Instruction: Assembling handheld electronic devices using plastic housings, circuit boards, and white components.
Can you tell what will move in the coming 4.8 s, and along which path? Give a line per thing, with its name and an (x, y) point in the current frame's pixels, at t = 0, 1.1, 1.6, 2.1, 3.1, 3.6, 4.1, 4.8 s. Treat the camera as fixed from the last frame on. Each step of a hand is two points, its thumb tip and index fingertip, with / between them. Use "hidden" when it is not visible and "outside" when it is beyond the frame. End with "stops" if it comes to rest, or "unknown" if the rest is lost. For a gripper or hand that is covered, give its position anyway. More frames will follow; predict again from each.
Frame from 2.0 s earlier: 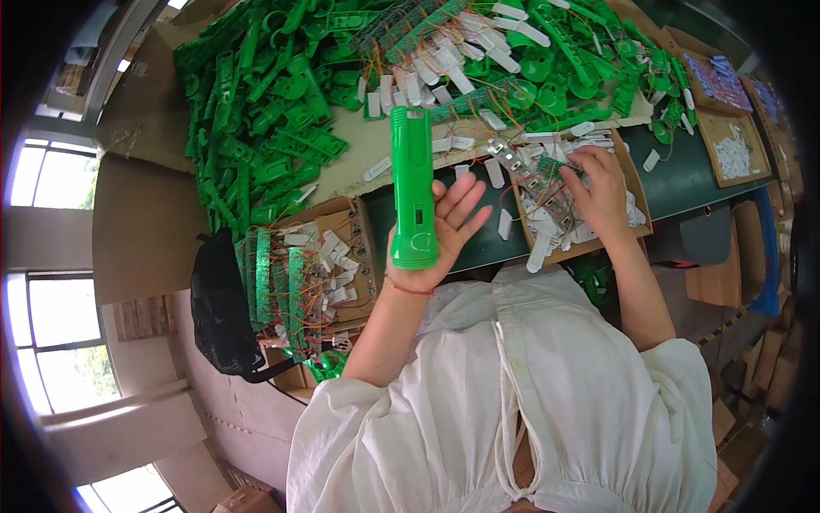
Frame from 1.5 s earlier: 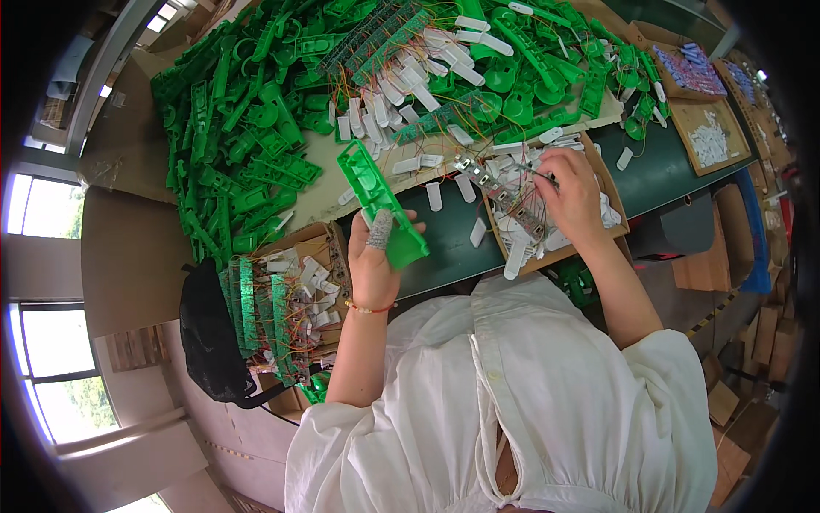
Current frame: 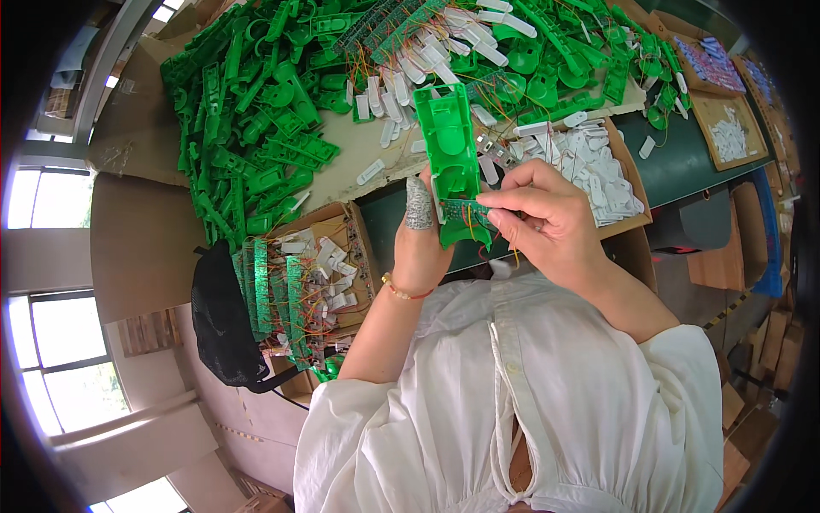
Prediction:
green plastic housing: (452, 164) (466, 182) (460, 177) (463, 174) (497, 173) (507, 170) (522, 183) (584, 181)
small wired circuit board: (466, 212) (479, 219) (483, 213) (474, 213) (489, 219) hidden hidden hidden
left hand: (414, 178)/(462, 157) (448, 198)/(474, 174) (466, 216)/(474, 186) (468, 204)/(473, 179) (477, 223)/(475, 177) (498, 218)/(471, 168) (403, 177)/(363, 149) (311, 176)/(299, 153)
right hand: (500, 211)/(485, 196) (502, 233)/(497, 202) (501, 213)/(505, 200) (510, 201)/(517, 172) (502, 216)/(490, 193) (505, 198)/(486, 180) (557, 159)/(495, 161) (601, 196)/(559, 158)

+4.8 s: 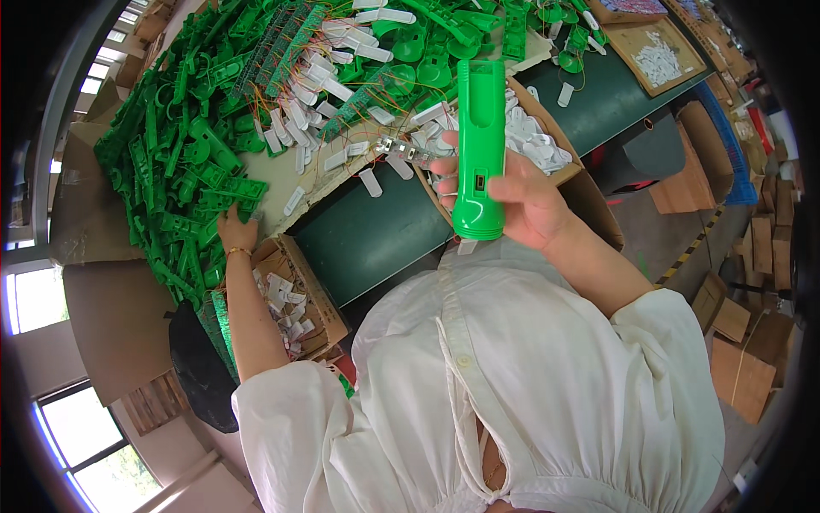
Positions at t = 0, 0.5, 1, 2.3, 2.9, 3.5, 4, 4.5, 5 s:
green plastic housing: hidden hidden hidden (266, 162) (343, 166) (324, 189) (248, 466) hidden hidden
white plastic switch cover: hidden hidden hidden hidden (447, 170) (417, 200) (480, 151) (469, 184) (482, 197)
left hand: (250, 217)/(233, 198) (253, 224)/(237, 202) (254, 223)/(237, 201) (252, 177)/(257, 164) (398, 231)/(325, 163) (373, 236)/(310, 193) (247, 448)/(253, 460) (153, 354)/(137, 350) (252, 219)/(255, 192)
right hand: (498, 162)/(450, 136) (496, 215)/(475, 117) (514, 213)/(478, 116) (520, 142)/(521, 134) (454, 174)/(441, 164) (423, 200)/(405, 164) (481, 149)/(467, 130) (472, 184)/(460, 161) (487, 197)/(475, 176)

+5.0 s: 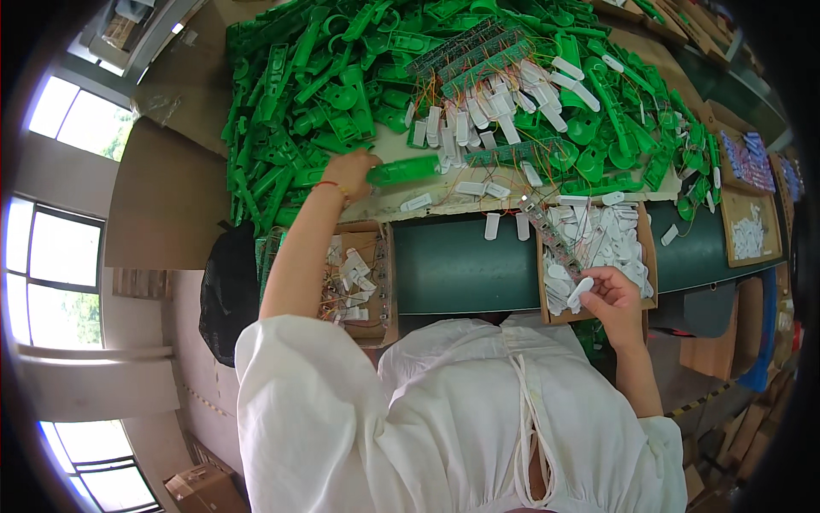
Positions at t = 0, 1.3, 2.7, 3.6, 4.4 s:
white plastic switch cover: (579, 292) (527, 284) (445, 233) hidden (490, 227)
green plastic housing: (400, 171) (520, 250) (460, 178) (500, 189) (513, 210)
long wired circuit board strip: (551, 236) (551, 236) (538, 222) (527, 250) (526, 259)
left hand: (362, 185)/(377, 162) (524, 307)/(526, 243) (489, 240)/(480, 207) (479, 192)/(514, 190) (507, 242)/(518, 215)
right hand: (582, 295)/(583, 272) (534, 286)/(538, 261) (564, 234)/(562, 218) (543, 272)/(541, 238) (536, 270)/(538, 240)

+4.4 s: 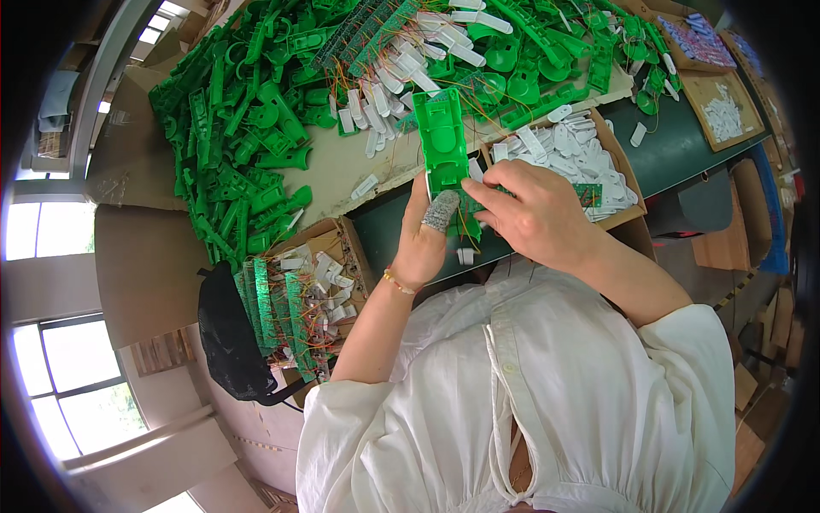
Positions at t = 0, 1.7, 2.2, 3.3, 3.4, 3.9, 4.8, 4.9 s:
white plastic switch cover: (428, 187) (486, 189) (601, 236) hidden hidden hidden hidden hidden
green plastic housing: (447, 162) (508, 171) (614, 199) hidden hidden hidden hidden hidden
long wired circuit board strip: (479, 205) (573, 141) stops
green plastic housing: hidden hidden hidden (305, 161) (319, 163) (305, 194) (247, 421) (263, 429)
left hand: (451, 196)/(452, 164) (481, 195)/(506, 175) (389, 192)/(372, 160) (304, 181)/(279, 155) (320, 184)/(292, 156) (312, 223)/(281, 175) (233, 409)/(226, 421) (247, 412)/(242, 424)
right hand: (491, 213)/(476, 183) (519, 202)/(506, 195) (624, 237)/(612, 213) (594, 220)/(586, 201) (586, 220)/(581, 196) (586, 204)/(580, 185) (611, 170)/(608, 157) (612, 167)/(608, 156)

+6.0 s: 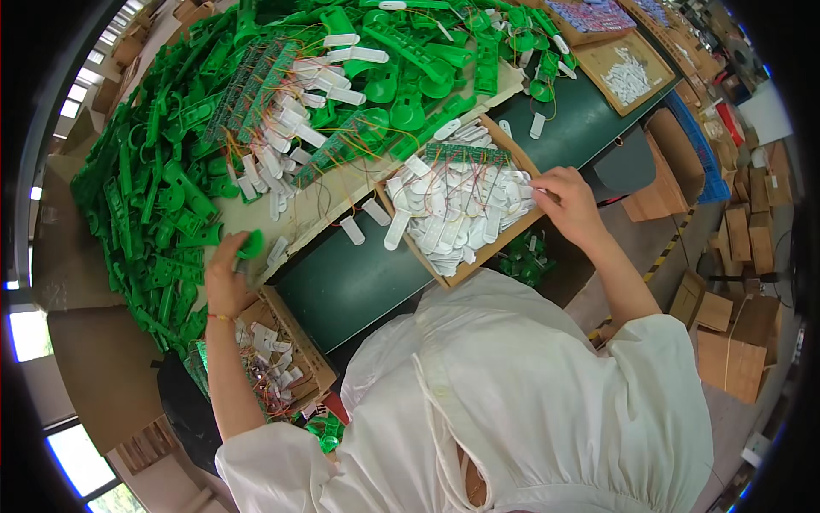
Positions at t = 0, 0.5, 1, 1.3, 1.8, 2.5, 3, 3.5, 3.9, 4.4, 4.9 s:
long wired circuit board strip: (466, 155) (466, 155) (466, 155) (466, 155) (466, 155) (457, 145) (443, 183) (398, 228) (392, 227) (364, 250) (370, 246)
green plastic housing: (241, 244) (271, 249) (268, 222) (374, 212) (384, 216) (364, 231) (348, 233) (320, 192) (297, 196) (328, 205) (338, 203)
white plastic switch cover: (538, 189) (522, 187) (496, 168) (379, 252) (391, 252) (331, 239) (334, 242) (316, 252) (308, 252) (318, 243) (326, 239)
left hand: (237, 271)/(249, 238) (281, 256)/(242, 237) (307, 256)/(282, 230) (391, 266)/(352, 221) (397, 281)/(358, 220) (351, 259)/(292, 265) (338, 253)/(347, 220) (374, 242)/(344, 209) (363, 230)/(327, 209) (284, 240)/(335, 201) (304, 242)/(336, 195)
right hand: (537, 193)/(536, 184) (519, 192)/(520, 181) (496, 174)/(487, 159) (394, 247)/(391, 224) (395, 250)/(399, 233) (454, 151)/(452, 133) (438, 186)/(435, 169) (417, 221)/(405, 211) (413, 230)/(395, 212) (391, 257)/(367, 235) (390, 245)/(372, 232)

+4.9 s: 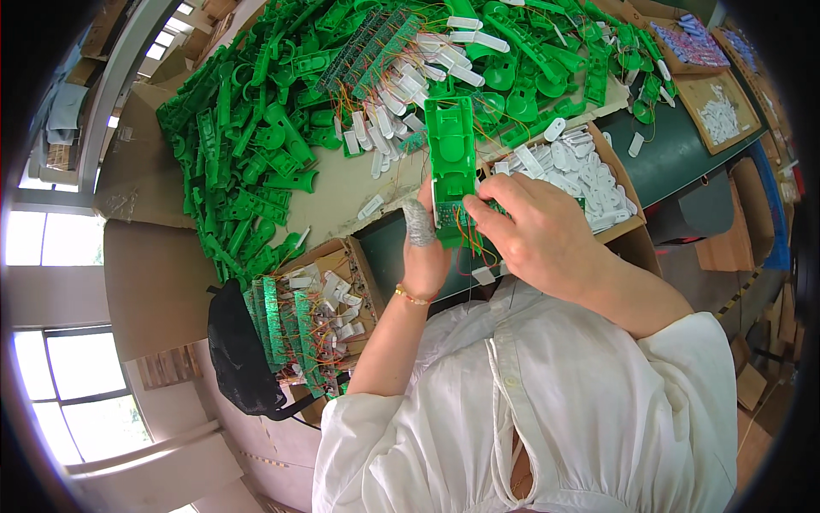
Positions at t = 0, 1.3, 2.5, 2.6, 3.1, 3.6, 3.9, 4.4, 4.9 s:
long wired circuit board strip: (479, 213) hidden (560, 175) stops
green plastic housing: (452, 169) (403, 172) (476, 173) (473, 173) (492, 190) (480, 195) (550, 191) (594, 201) (655, 212)
white plastic switch cover: (433, 200) (391, 190) (458, 201) (456, 208) (498, 225) (500, 221) (583, 197) (625, 216) (675, 231)
green plastic housing: hidden hidden hidden hidden hidden hidden hidden (325, 216) (359, 181)
left hand: (415, 196)/(449, 162) (422, 187)/(427, 171) (459, 208)/(479, 179) (448, 201)/(482, 178) (499, 234)/(467, 191) (494, 248)/(445, 204) (271, 237)/(243, 224) (315, 226)/(317, 209) (362, 204)/(363, 182)
right hand: (494, 219)/(482, 202) (516, 203)/(509, 190) (494, 216)/(481, 181) (494, 213)/(481, 179) (496, 218)/(471, 188) (494, 197)/(460, 198) (576, 183)/(523, 196) (619, 199)/(565, 204) (671, 216)/(630, 211)

